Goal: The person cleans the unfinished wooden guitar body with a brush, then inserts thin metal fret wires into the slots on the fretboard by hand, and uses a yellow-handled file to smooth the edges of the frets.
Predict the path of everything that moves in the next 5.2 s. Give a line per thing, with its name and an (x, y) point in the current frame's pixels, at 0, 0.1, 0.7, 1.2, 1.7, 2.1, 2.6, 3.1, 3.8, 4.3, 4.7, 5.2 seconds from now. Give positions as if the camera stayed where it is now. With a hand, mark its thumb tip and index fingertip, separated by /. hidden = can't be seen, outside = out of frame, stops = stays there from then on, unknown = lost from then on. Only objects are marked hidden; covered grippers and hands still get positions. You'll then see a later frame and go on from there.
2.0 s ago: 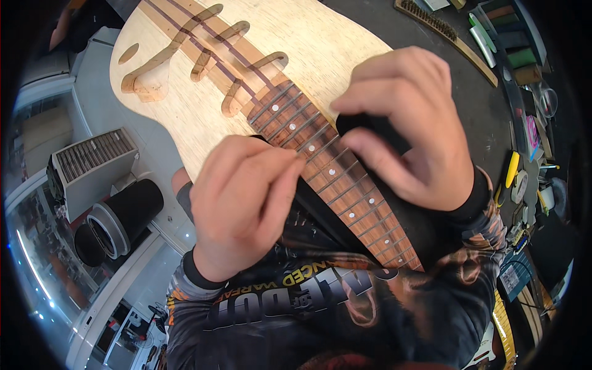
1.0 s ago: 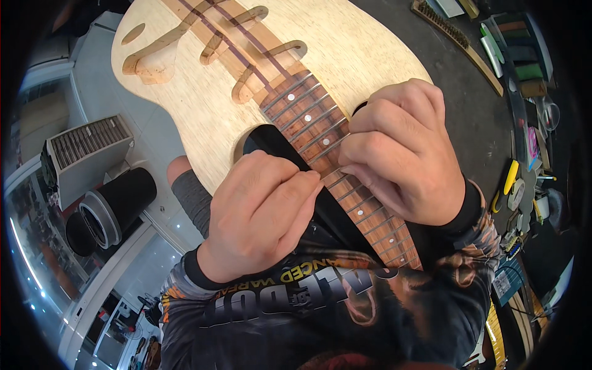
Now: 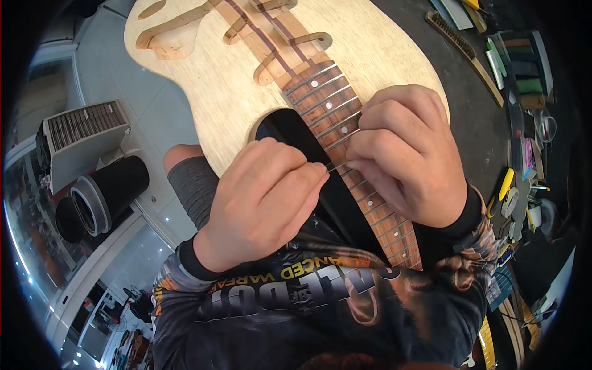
thin metal fret wire: (344, 164) (338, 149) (372, 141) (369, 137) (360, 116) (364, 131) (360, 127) (363, 121) (366, 128) (366, 129) (364, 125) (361, 120)
left hand: (310, 168)/(317, 159) (311, 165)/(317, 157) (333, 153)/(344, 147) (332, 150)/(348, 141) (322, 141)/(332, 127) (325, 144)/(338, 134) (321, 137)/(336, 131) (325, 135)/(342, 126) (330, 136)/(346, 128) (331, 135)/(346, 129) (331, 133)/(344, 125) (328, 128)/(344, 120)
right hand: (357, 155)/(357, 141) (354, 150)/(355, 135) (395, 135)/(401, 111) (385, 132)/(388, 120) (391, 112)/(389, 81) (380, 124)/(380, 113) (378, 120)/(380, 110) (379, 121)/(382, 106) (379, 125)/(381, 112) (379, 125)/(382, 113) (378, 123)/(383, 109) (375, 118)/(380, 104)

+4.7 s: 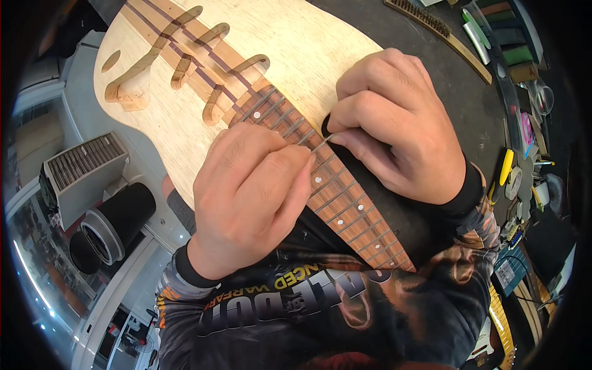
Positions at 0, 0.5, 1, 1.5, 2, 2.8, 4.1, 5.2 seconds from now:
left hand: (294, 154)/(301, 148) (290, 149)/(299, 142) (290, 158)/(297, 151) (289, 158)/(297, 154) stops
right hand: (344, 133)/(341, 121) (339, 129)/(336, 118) (342, 136)/(340, 127) (340, 134)/(339, 125) (342, 136)/(339, 128) (338, 131)/(334, 119) (334, 132)/(329, 124) (344, 128)/(339, 118)

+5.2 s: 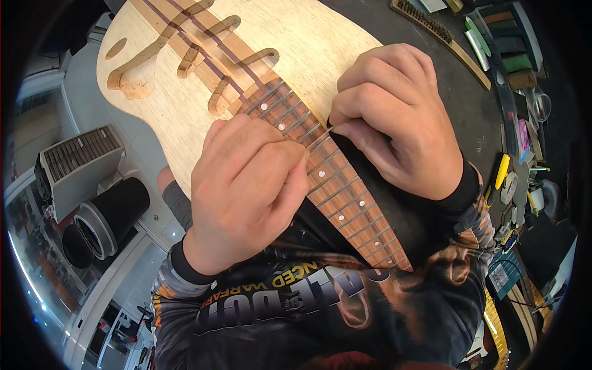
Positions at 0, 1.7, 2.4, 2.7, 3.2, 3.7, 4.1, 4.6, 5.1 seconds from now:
thin metal fret wire: (322, 136) (309, 137) (312, 148) (300, 145) (313, 146) (311, 147) (310, 152) (308, 153) (305, 154)
left hand: (289, 152)/(297, 151) (287, 160)/(286, 155) (283, 161)/(286, 162) (281, 156)/(285, 151) (286, 158)/(291, 156) (286, 157)/(290, 159) (284, 163)/(288, 165) (283, 165)/(285, 167) (281, 164)/(284, 166)
right hand: (347, 125)/(343, 115) (335, 126)/(326, 121) (350, 121)/(339, 120) (343, 118)/(336, 118) (329, 130)/(325, 131) (325, 136)/(321, 134) (328, 138)/(326, 138) (325, 141)/(323, 141) (325, 141)/(321, 142)

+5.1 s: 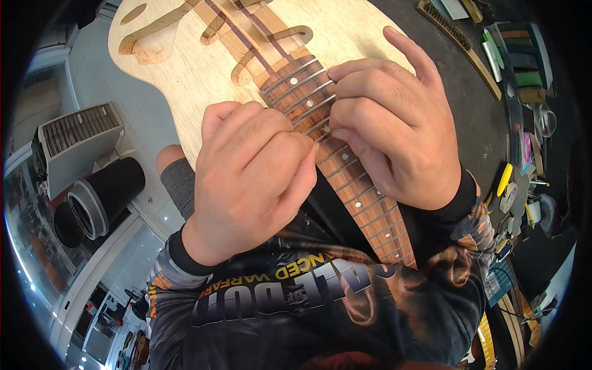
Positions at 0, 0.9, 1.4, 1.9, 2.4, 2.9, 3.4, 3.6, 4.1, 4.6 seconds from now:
thin metal fret wire: (326, 135) (321, 129) (317, 132) (318, 134) (317, 136) (319, 145) (320, 150) (313, 133) (323, 135) (320, 131)
left hand: (299, 144)/(304, 145) (286, 147)/(289, 142) (290, 147)/(289, 148) (289, 148)/(289, 148) (292, 155)/(289, 151) (288, 156)/(289, 156) (288, 159)/(288, 161) (282, 148)/(282, 150) (287, 150)/(287, 152) (289, 144)/(288, 147)
right hand: (345, 125)/(345, 124) (350, 117)/(347, 107) (340, 127)/(338, 119) (341, 127)/(339, 118) (341, 131)/(337, 118) (343, 136)/(336, 123) (342, 139)/(333, 127) (343, 127)/(332, 115) (349, 127)/(332, 108) (347, 124)/(342, 112)

